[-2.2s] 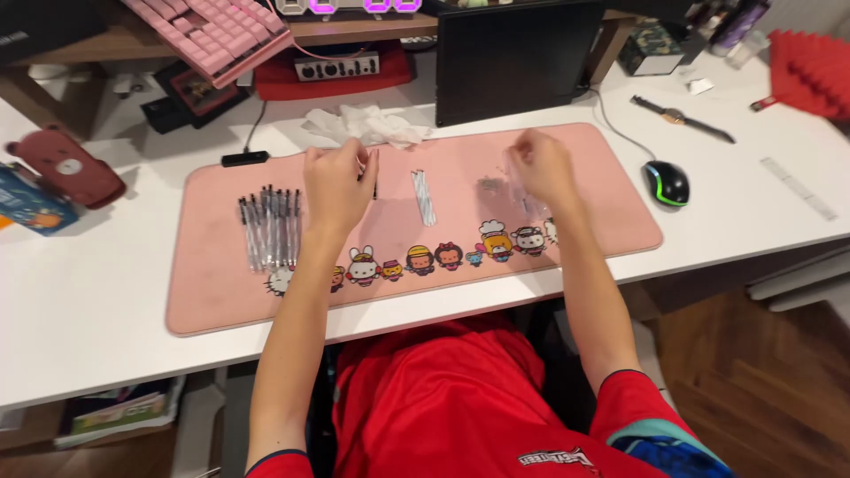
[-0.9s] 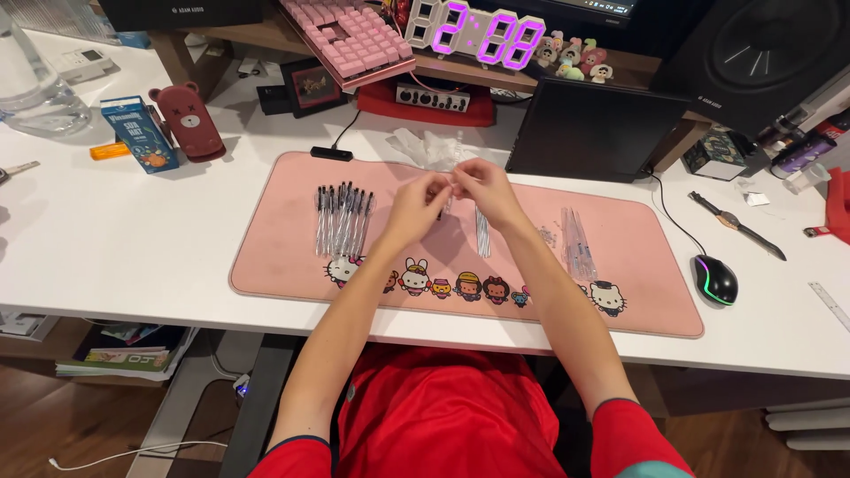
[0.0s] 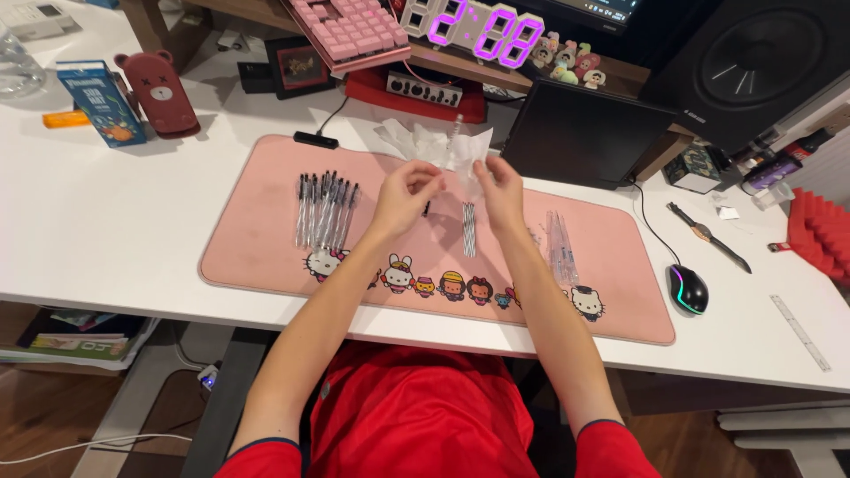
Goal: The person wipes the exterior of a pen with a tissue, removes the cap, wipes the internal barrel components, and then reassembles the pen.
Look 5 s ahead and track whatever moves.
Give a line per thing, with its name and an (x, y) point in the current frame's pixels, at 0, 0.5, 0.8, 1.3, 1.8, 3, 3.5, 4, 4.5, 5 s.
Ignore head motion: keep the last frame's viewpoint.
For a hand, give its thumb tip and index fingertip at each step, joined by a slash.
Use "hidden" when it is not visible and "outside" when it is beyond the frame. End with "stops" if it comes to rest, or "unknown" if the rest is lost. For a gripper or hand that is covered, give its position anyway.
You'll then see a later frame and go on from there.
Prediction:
clear pen barrel: (452, 146) (478, 172) (480, 184) (488, 184) (483, 185) (481, 196) (480, 194) (475, 201) (475, 202) (459, 198)
white tissue: (465, 153) (469, 182) (473, 177) (486, 174) (476, 179) (489, 178) (483, 182) (487, 182) (493, 178) (483, 182)
left hand: (447, 179)/(442, 173) (465, 201)/(462, 195) (468, 201)/(463, 200) (474, 204)/(462, 193) (467, 207)/(457, 195) (471, 215)/(459, 206) (471, 214)/(458, 206) (465, 217)/(458, 208) (467, 218)/(460, 210) (467, 204)/(466, 191)
right hand: (476, 163)/(479, 155) (465, 184)/(463, 175) (474, 186)/(469, 180) (488, 179)/(483, 172) (482, 184)/(479, 179) (494, 177)/(489, 174) (490, 177)/(485, 176) (494, 179)/(488, 178) (499, 177)/(492, 177) (496, 184)/(488, 182)

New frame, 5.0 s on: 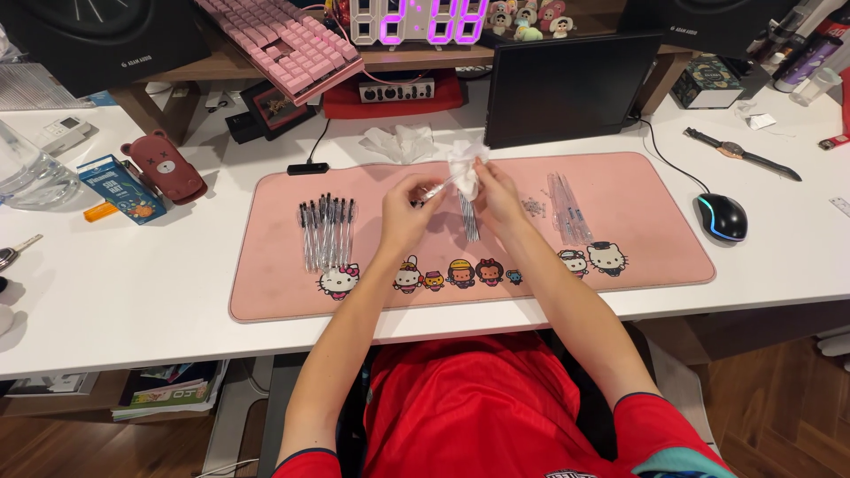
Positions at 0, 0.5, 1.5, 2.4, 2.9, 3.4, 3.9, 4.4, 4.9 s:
clear pen barrel: (441, 187) (417, 168) (456, 183) (454, 180) (458, 181) (458, 183) (461, 176) (459, 181) (451, 168)
white tissue: (464, 165) (467, 161) (471, 153) (451, 160) (470, 152) (466, 156) (470, 155) (477, 153) (480, 150)
left hand: (445, 192)/(441, 180) (406, 162)/(414, 158) (453, 194)/(457, 201) (448, 187)/(451, 197) (449, 196)/(449, 199) (452, 196)/(454, 207) (452, 197)/(450, 203) (454, 198)/(451, 202) (436, 181)/(436, 178)
right hand: (475, 163)/(471, 162) (478, 158)/(472, 157) (475, 154)/(471, 144) (455, 168)/(452, 161) (482, 154)/(480, 148) (474, 159)/(469, 153) (475, 155)/(470, 147) (484, 148)/(480, 141) (482, 151)/(481, 141)

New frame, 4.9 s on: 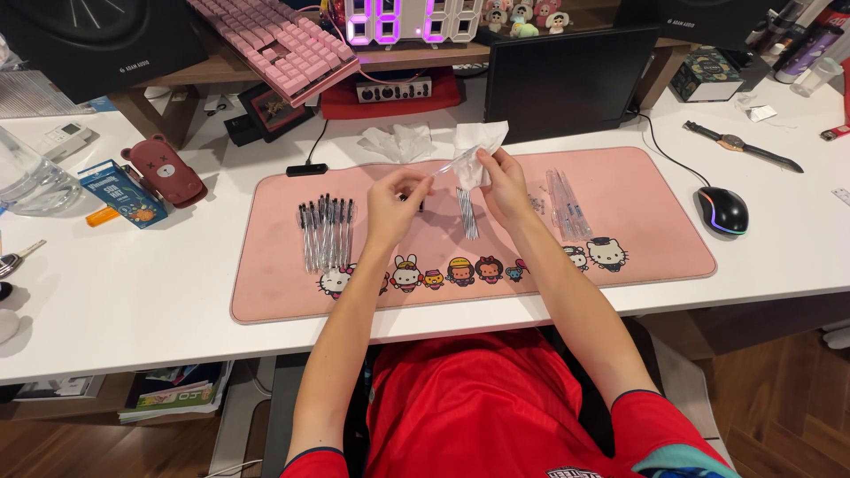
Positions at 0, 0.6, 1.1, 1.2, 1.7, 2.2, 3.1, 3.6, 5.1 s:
clear pen barrel: (448, 167) (448, 168) (425, 170) (424, 171) (392, 177) (402, 163) (406, 170) (413, 168) (414, 172)
white tissue: (475, 149) (485, 145) (448, 172) (447, 174) (489, 137) (441, 136) stops
black computer mouse with LED strip: (722, 210) (722, 210) (722, 210) (722, 210) (722, 210) (722, 210) (705, 201) stops
left hand: (432, 181)/(432, 178) (436, 182)/(437, 178) (427, 174)/(428, 163) (425, 173)/(426, 163) (384, 163)/(395, 165) (401, 166)/(411, 171) (405, 168)/(415, 175) (413, 170)/(424, 178) (413, 172)/(424, 181)
right hand: (478, 150)/(477, 140) (480, 147)/(486, 133) (438, 175)/(439, 166) (440, 175)/(442, 166) (491, 137)/(491, 131) (448, 152)/(447, 116) (696, 194)/(713, 178) stops

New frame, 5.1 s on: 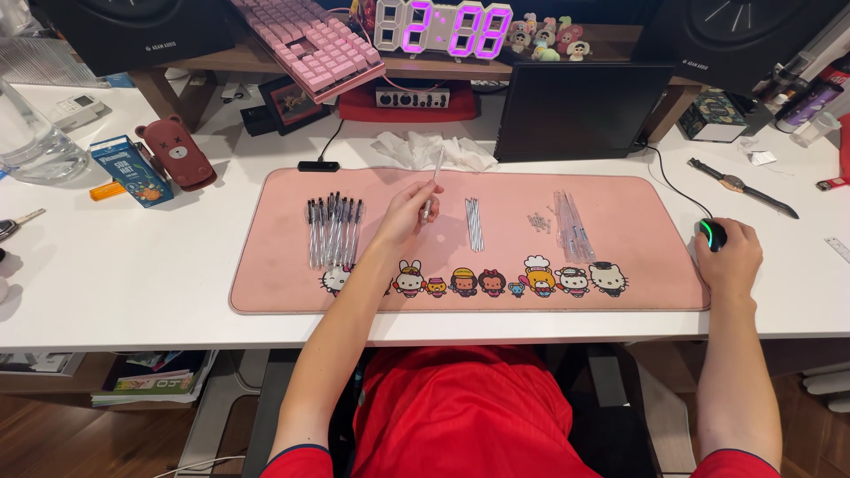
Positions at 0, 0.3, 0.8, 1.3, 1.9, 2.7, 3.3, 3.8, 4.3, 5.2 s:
right hand: (703, 233)/(714, 219) (701, 232)/(714, 218) (698, 238)/(704, 220) (698, 237)/(704, 220) (698, 237)/(703, 220) (701, 232)/(708, 217) (720, 210)/(725, 204) (507, 173)/(506, 166) (440, 202)/(437, 190) (557, 207)/(557, 203)

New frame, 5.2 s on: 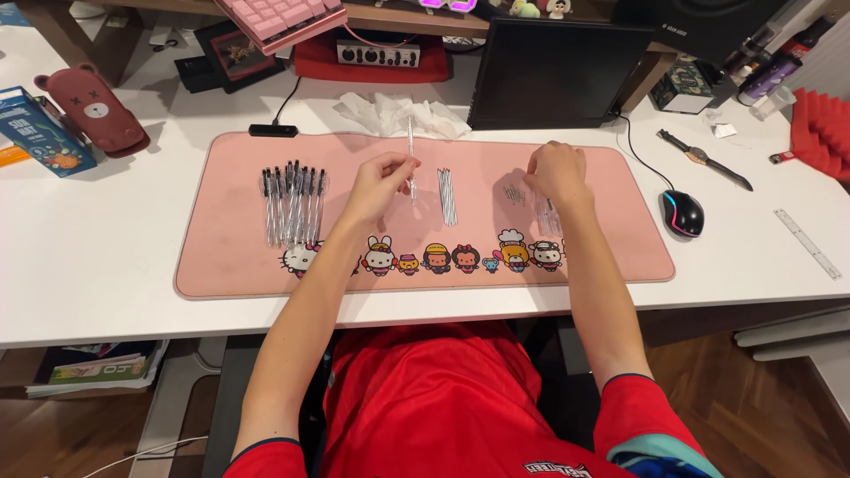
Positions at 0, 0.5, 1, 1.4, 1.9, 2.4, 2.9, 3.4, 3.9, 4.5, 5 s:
clear pen barrel: (412, 158) (412, 160) (414, 168) (410, 155) (408, 153) (412, 157) (413, 159) (414, 158) (417, 157) (431, 157) (461, 146)
small metal pen tip: hidden hidden (459, 134) (467, 141) (458, 146) (453, 153) (452, 152) (452, 145) (452, 148) (467, 142) (500, 131)
left hand: (413, 162)/(416, 160) (414, 165)/(418, 163) (412, 155)/(412, 154) (407, 152)/(403, 150) (409, 152)/(404, 149) (411, 157)/(410, 153) (416, 160)/(412, 157) (418, 160)/(413, 156) (422, 160)/(418, 154) (413, 152)/(416, 147) (413, 161)/(417, 158)
right hand: (531, 177)/(531, 173) (515, 162)/(519, 162) (459, 149)/(460, 134) (470, 141)/(471, 138) (460, 149)/(460, 142) (453, 155)/(455, 147) (456, 155)/(452, 149) (458, 154)/(450, 142) (446, 162)/(444, 140) (466, 145)/(465, 136) (503, 130)/(499, 121)

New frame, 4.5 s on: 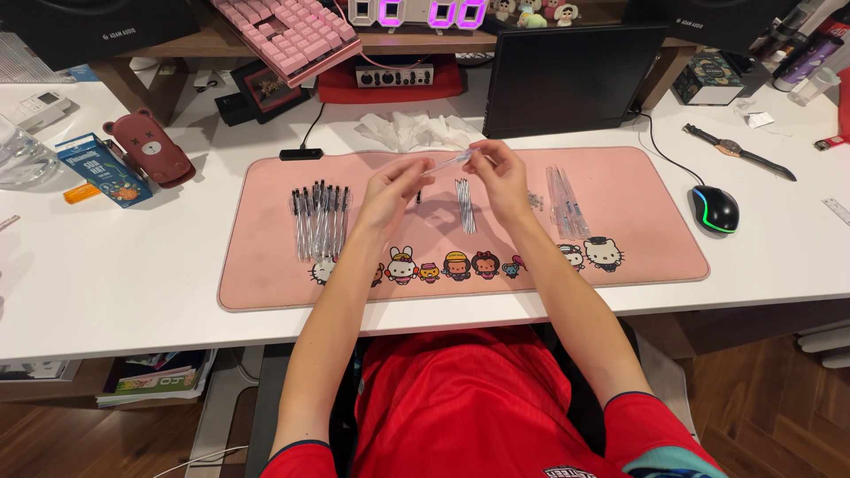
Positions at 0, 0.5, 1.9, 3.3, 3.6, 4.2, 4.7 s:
clear pen barrel: (438, 166) (468, 153) (431, 242) stops
small metal pen tip: (474, 149) (507, 136) hidden hidden hidden hidden hidden
thin pen ink refill: hidden hidden hidden (481, 204) (483, 204) (456, 176) (377, 137)
left hand: (421, 162)/(425, 157) (423, 171)/(427, 167) (443, 231)/(430, 228) (446, 214)/(425, 218) (446, 204)/(424, 211) (451, 192)/(457, 198) (388, 153)/(396, 158)
right hand: (474, 152)/(472, 144) (509, 135)/(505, 126) (471, 179)/(476, 180) (483, 193)/(487, 194) (485, 194)/(490, 194) (459, 166)/(453, 173) (454, 135)/(456, 115)

